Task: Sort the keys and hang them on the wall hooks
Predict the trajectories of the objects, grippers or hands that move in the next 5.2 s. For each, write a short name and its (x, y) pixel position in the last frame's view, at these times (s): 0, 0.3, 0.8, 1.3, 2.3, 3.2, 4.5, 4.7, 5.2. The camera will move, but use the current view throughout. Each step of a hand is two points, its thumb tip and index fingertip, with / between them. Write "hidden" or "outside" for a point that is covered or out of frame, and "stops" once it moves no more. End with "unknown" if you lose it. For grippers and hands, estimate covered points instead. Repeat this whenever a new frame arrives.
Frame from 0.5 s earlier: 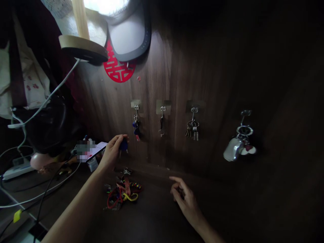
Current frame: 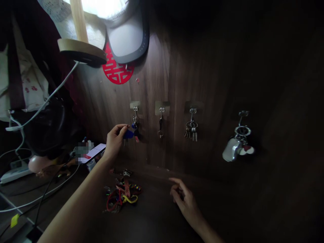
blue key fob on a ring: (129, 134) (134, 125) (134, 127) (136, 129) stops
metal clip keychain with reddish-brown tag: (125, 173) (125, 173) (125, 173) (125, 173) (125, 173) (170, 179) (172, 184) (167, 181) (163, 181)
left hand: (127, 127)/(128, 126) (134, 119)/(133, 117) (136, 131)/(132, 124) (132, 157)/(131, 151) (124, 170)/(126, 172) (165, 174)/(165, 177) (170, 181)/(173, 186) (165, 176)/(166, 177) (153, 171)/(155, 169)
right hand: (172, 190)/(169, 181) (172, 190)/(168, 183) (172, 190)/(167, 185) (171, 191)/(167, 186) (170, 191)/(166, 188) (174, 185)/(173, 178) (182, 181)/(175, 177) (173, 188)/(166, 177) (180, 182)/(169, 177)

